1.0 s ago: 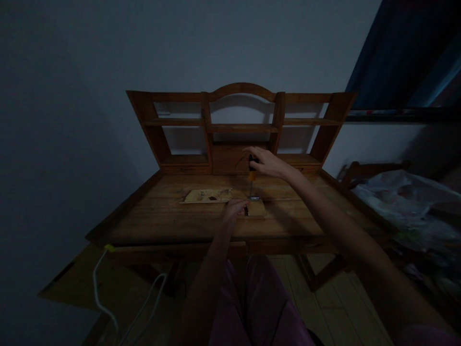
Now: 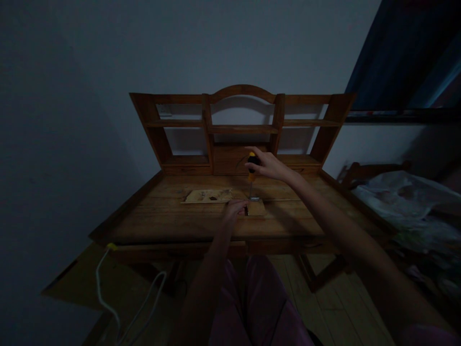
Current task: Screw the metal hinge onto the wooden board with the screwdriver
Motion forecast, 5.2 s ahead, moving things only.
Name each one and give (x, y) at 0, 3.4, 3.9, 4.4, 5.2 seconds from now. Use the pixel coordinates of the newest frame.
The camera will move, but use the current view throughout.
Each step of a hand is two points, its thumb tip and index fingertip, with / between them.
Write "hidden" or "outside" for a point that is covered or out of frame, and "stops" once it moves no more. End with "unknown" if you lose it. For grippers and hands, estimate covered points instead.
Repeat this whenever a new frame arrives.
yellow and black screwdriver: (251, 172) hidden hidden hidden (273, 201)
left hand: (250, 201)/(249, 204) (257, 192)/(257, 189) (258, 196)/(260, 193) stops

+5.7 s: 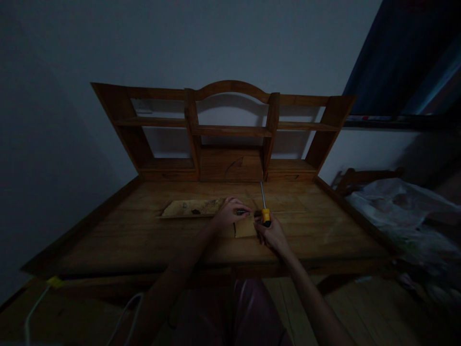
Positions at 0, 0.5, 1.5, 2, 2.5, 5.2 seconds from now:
yellow and black screwdriver: (266, 215) (266, 215) (266, 215) (286, 206) (299, 180) (261, 186)
left hand: (249, 215)/(251, 211) (229, 194)/(231, 195) unknown

